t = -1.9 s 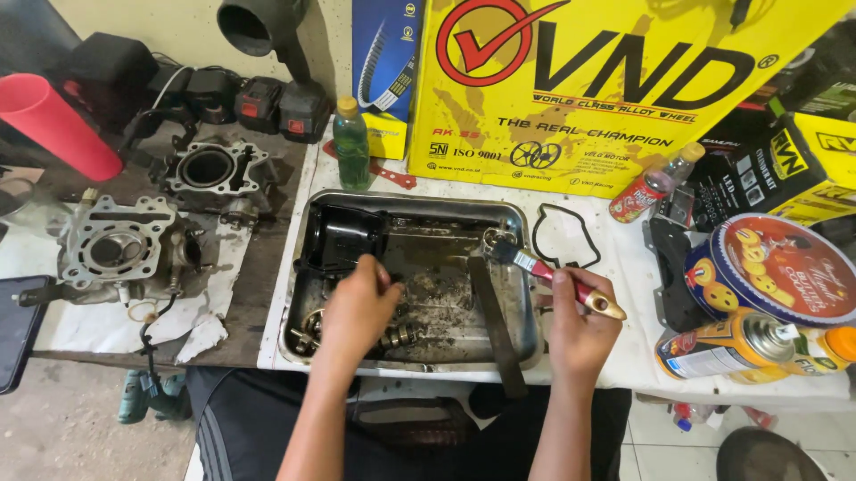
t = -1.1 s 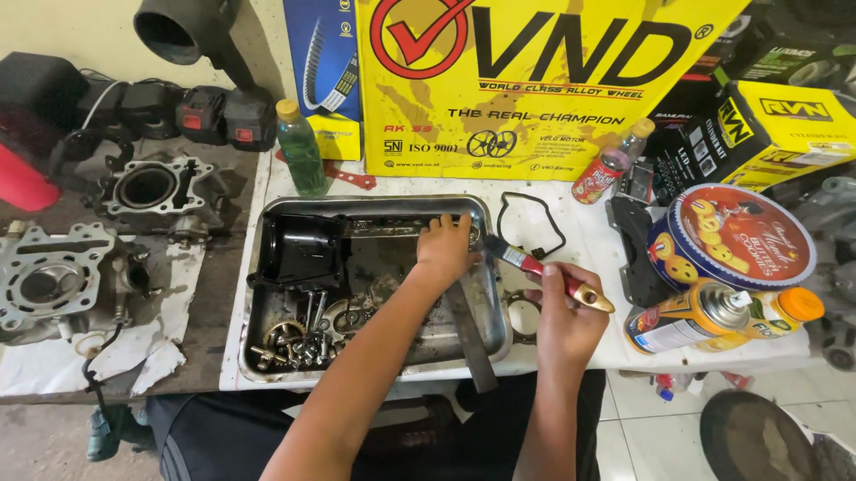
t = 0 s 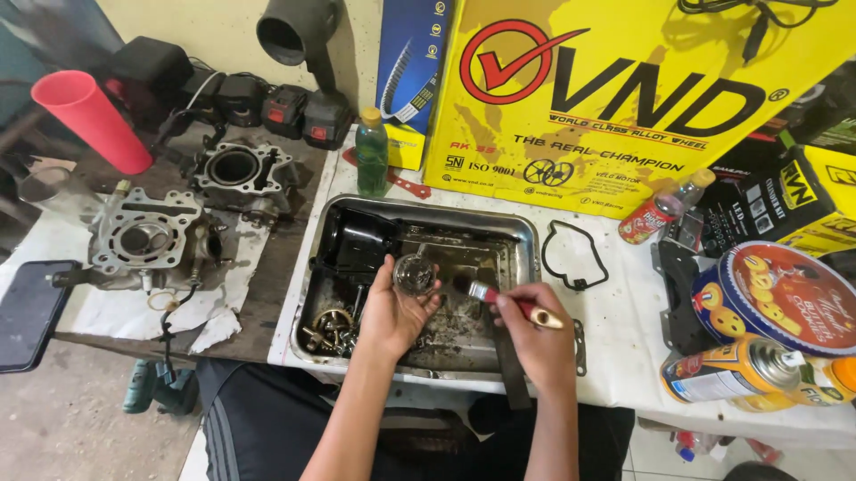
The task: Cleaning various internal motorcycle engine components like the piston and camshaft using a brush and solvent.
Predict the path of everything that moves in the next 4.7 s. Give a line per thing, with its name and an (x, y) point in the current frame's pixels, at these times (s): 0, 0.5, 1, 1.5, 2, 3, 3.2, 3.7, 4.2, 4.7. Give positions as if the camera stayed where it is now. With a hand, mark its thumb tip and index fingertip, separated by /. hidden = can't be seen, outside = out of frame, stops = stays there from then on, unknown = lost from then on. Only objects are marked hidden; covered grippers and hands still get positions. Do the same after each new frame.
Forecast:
red-handled paintbrush: (506, 302) (489, 306) (485, 315) (491, 317) (499, 303) (493, 316) (494, 316) (505, 304) stops
round metal piston: (413, 274) (426, 284) (427, 286) (433, 290) (434, 291) (433, 295) (433, 296) (432, 293) (429, 291) (436, 295)
left hand: (384, 252)/(419, 259) (399, 254)/(433, 269) (405, 259)/(430, 275) (410, 260)/(435, 279) (411, 261)/(436, 280) (414, 265)/(433, 284) (414, 264)/(435, 283) (410, 263)/(433, 282) (407, 261)/(433, 277) (412, 265)/(440, 276)
right hand: (499, 300)/(504, 296) (466, 305)/(470, 292) (457, 316)/(460, 304) (459, 315)/(464, 306) (480, 298)/(482, 292) (462, 314)/(466, 304) (464, 312)/(468, 304) (481, 300)/(484, 293) (477, 305)/(480, 299) (471, 304)/(471, 295)

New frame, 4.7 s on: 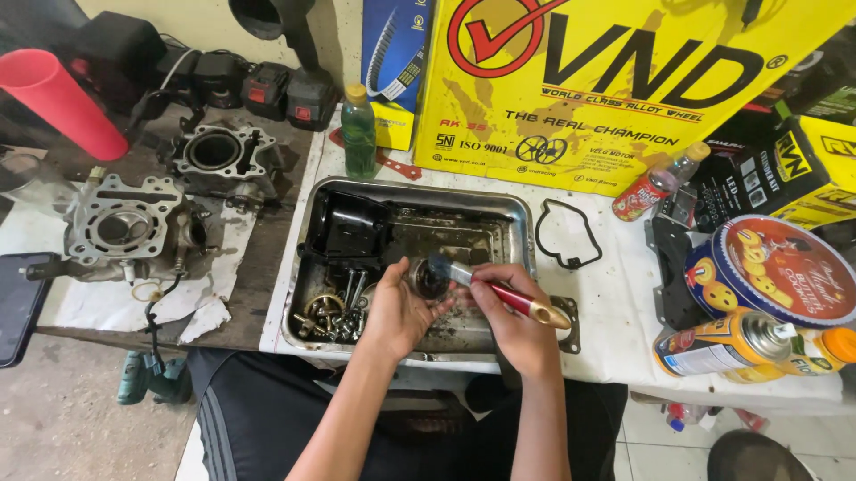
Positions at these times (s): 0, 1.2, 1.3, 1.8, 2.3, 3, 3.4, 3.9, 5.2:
red-handled paintbrush: (495, 289) (495, 294) (499, 294) (492, 293) (496, 292) (498, 293) (517, 292) stops
round metal piston: (428, 279) (418, 257) (416, 259) (421, 255) (423, 253) (425, 253) (430, 257) (431, 250) (420, 256)
left hand: (403, 250)/(432, 260) (393, 251)/(420, 258) (392, 251)/(421, 254) (408, 256)/(411, 254) (414, 250)/(413, 249) (374, 241)/(413, 225) (397, 246)/(414, 236) (419, 252)/(428, 231) (446, 292)/(406, 217)
right hand: (463, 287)/(462, 278) (463, 292)/(466, 286) (471, 294)/(473, 287) (463, 283)/(466, 278) (473, 284)/(474, 280) (473, 290)/(477, 279) (493, 288)/(497, 275) (502, 280)/(505, 269) (504, 280)/(505, 271)

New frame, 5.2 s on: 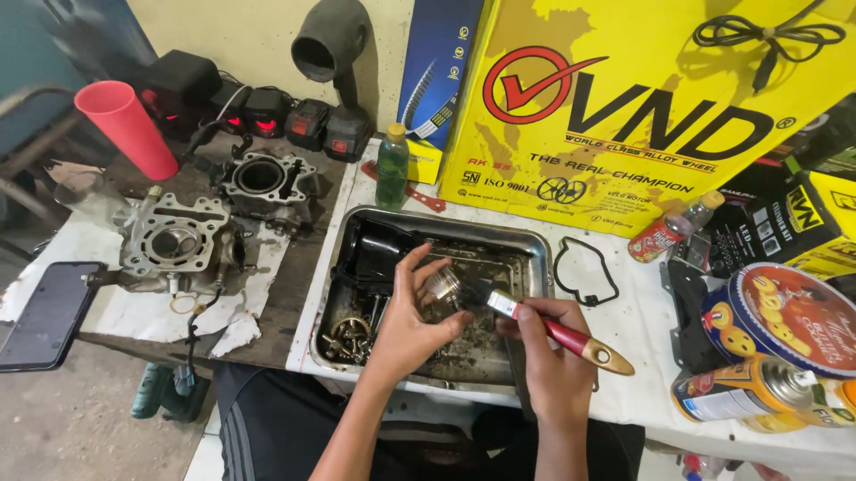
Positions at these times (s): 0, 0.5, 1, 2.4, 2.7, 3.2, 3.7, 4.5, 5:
red-handled paintbrush: (542, 323) (531, 326) (530, 322) (518, 330) (506, 329) (492, 335) (497, 331) (515, 324) (497, 324)
round metal piston: (443, 286) (450, 285) (460, 290) (449, 295) (450, 292) (450, 297) (457, 298) (444, 293) (448, 295)
left hand: (466, 322)/(430, 248) (466, 327)/(441, 253) (474, 333)/(451, 257) (418, 274)/(450, 286) (416, 277)/(448, 282) (421, 280)/(441, 282) (432, 282)/(447, 290) (414, 277)/(437, 278) (414, 278)/(446, 276)
right hand: (524, 314)/(524, 305) (509, 314)/(517, 306) (508, 315)/(514, 301) (492, 327)/(496, 313) (479, 324)/(487, 314) (469, 334)/(477, 321) (472, 326)/(481, 317) (488, 318)/(499, 311) (472, 323)/(485, 307)

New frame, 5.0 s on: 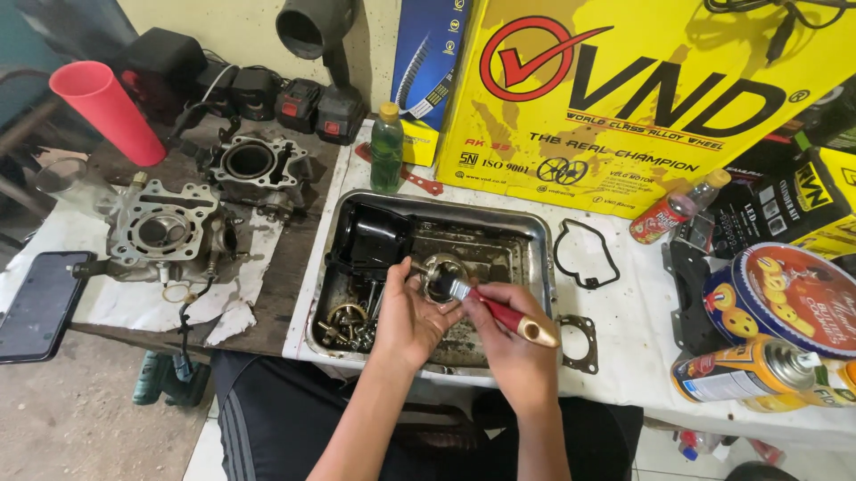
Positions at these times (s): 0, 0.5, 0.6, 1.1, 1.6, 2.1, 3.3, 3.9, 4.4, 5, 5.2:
red-handled paintbrush: (492, 307) (485, 307) (484, 307) (482, 310) (490, 307) (499, 304) (496, 312) (493, 320) (527, 306) (534, 309) (547, 307)
round metal piston: (443, 278) (440, 275) (440, 278) (436, 277) (439, 282) (436, 278) (436, 287) (425, 281) (431, 283) (436, 280) (438, 278)
left hand: (407, 262)/(440, 259) (402, 261)/(437, 257) (406, 262)/(434, 256) (399, 260)/(430, 254) (410, 261)/(431, 258) (406, 261)/(425, 254) (422, 267)/(432, 268) (389, 261)/(434, 269) (405, 263)/(428, 261) (452, 314)/(436, 243) (456, 320)/(434, 242)
right hand: (466, 307)/(479, 290) (465, 308)/(472, 297) (462, 311)/(471, 301) (457, 315)/(461, 300) (466, 310)/(469, 294) (477, 302)/(481, 288) (467, 309)/(482, 296) (470, 328)/(474, 315) (508, 305)/(511, 292) (521, 301)/(517, 298) (535, 299)/(532, 292)

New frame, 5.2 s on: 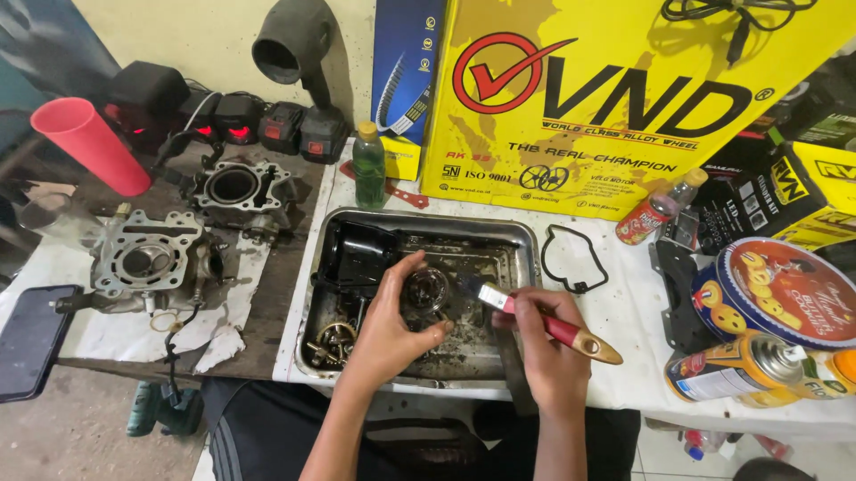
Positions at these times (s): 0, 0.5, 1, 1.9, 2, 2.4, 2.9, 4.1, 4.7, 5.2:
red-handled paintbrush: (532, 314) (512, 329) (460, 345) (449, 369) stops
round metal piston: (425, 290) (424, 289) (418, 288) (469, 293) (470, 293) (464, 293) (454, 283) (439, 294) (426, 290) (429, 289)
long dark flat file: (511, 357) (511, 357) (511, 357) (503, 324) (508, 327) (515, 327) (513, 301) (448, 287) (436, 300) (460, 290)
left hand: (445, 331)/(420, 255) (438, 328)/(421, 254) (426, 307)/(400, 259) (475, 322)/(466, 264) (474, 320)/(467, 261) (474, 314)/(459, 253) (472, 297)/(453, 267) (412, 269)/(434, 272) (399, 270)/(417, 271) (403, 267)/(419, 267)
right hand: (520, 306)/(517, 300) (490, 315)/(488, 316) (455, 360)/(445, 335) (491, 375)/(496, 358) (507, 385)/(523, 368) (515, 385)/(531, 359) (528, 352)/(512, 331) (454, 343)/(465, 307) (442, 360)/(454, 326) (468, 354)/(480, 316)

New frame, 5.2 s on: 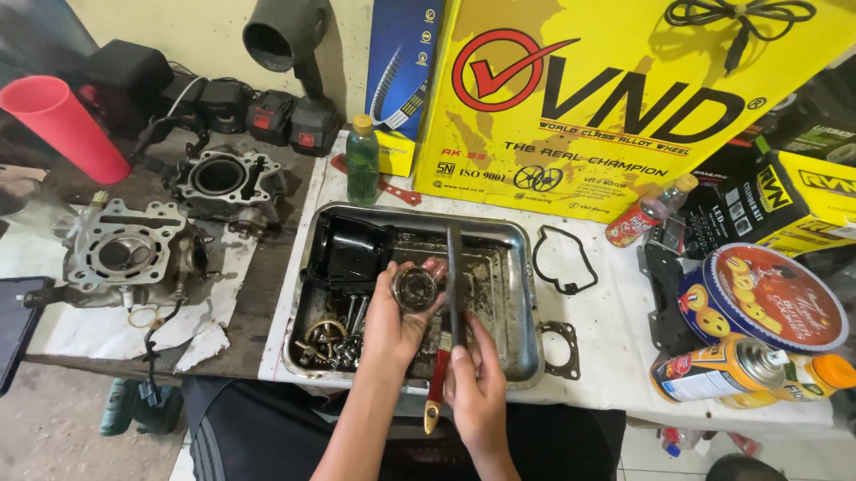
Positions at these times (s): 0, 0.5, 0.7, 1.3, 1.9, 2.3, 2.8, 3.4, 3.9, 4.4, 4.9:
round metal piston: (415, 289) (427, 298) (423, 293) (418, 292) (418, 294) (421, 294) (429, 299) (431, 301) (417, 295) stops
long dark flat file: (455, 294) (451, 298) (444, 300) (443, 301) (443, 305) (433, 310) (451, 297) (449, 301) (423, 311) (444, 294) (423, 309)
left hand: (389, 265)/(405, 266) (400, 271)/(418, 271) (396, 271)/(411, 271) (387, 272)/(404, 271) (389, 273)/(404, 270) (396, 273)/(418, 271) (405, 273)/(420, 274) (407, 275)/(418, 280) (396, 271)/(420, 266) (398, 271)/(416, 274) (393, 270)/(424, 260)
right hand: (455, 355)/(466, 317) (443, 355)/(457, 320) (432, 361)/(448, 322) (438, 356)/(450, 322) (433, 366)/(447, 329) (424, 375)/(441, 338) (443, 356)/(455, 321) (442, 360)/(457, 323) (424, 381)/(434, 340) (441, 356)/(454, 319) (429, 381)/(438, 338)

